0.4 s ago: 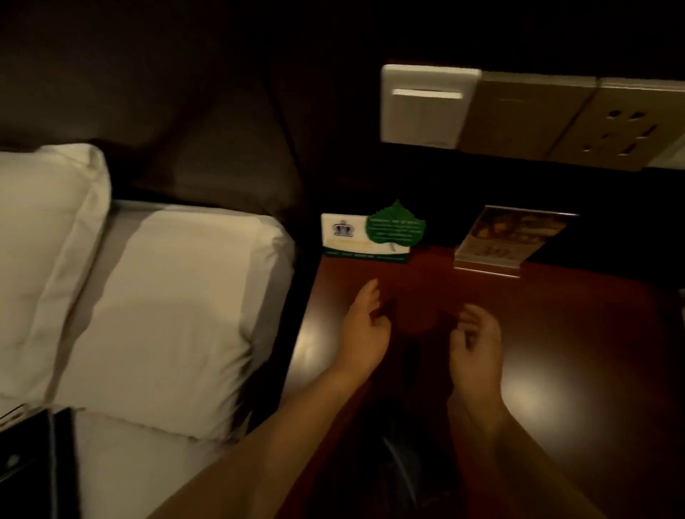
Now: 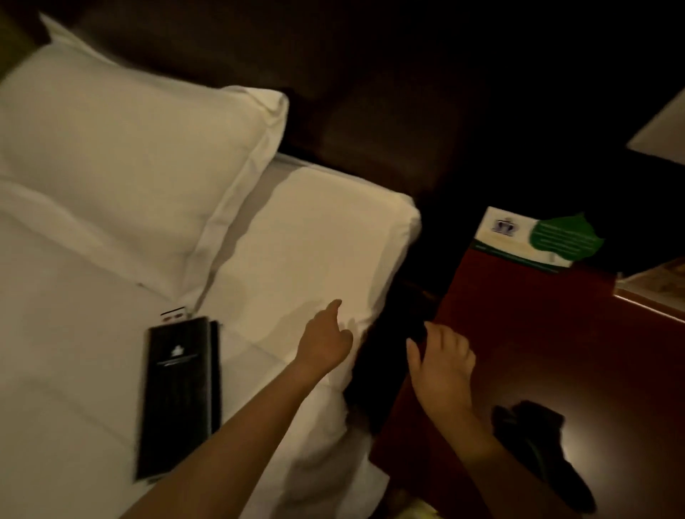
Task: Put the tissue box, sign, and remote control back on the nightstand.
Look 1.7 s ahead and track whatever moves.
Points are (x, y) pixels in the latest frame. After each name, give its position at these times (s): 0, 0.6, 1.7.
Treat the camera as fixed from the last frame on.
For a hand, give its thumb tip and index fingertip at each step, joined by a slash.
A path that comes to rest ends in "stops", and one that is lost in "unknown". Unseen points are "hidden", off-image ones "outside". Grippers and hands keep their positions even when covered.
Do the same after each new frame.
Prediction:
black leather folder with crown logo: (178, 396) (177, 396) (464, 342)
left hand: (346, 329)/(338, 297) (174, 363)/(137, 346) (471, 316)/(443, 287)
right hand: (412, 343)/(427, 326) (219, 370)/(226, 354) (494, 340)/(494, 327)

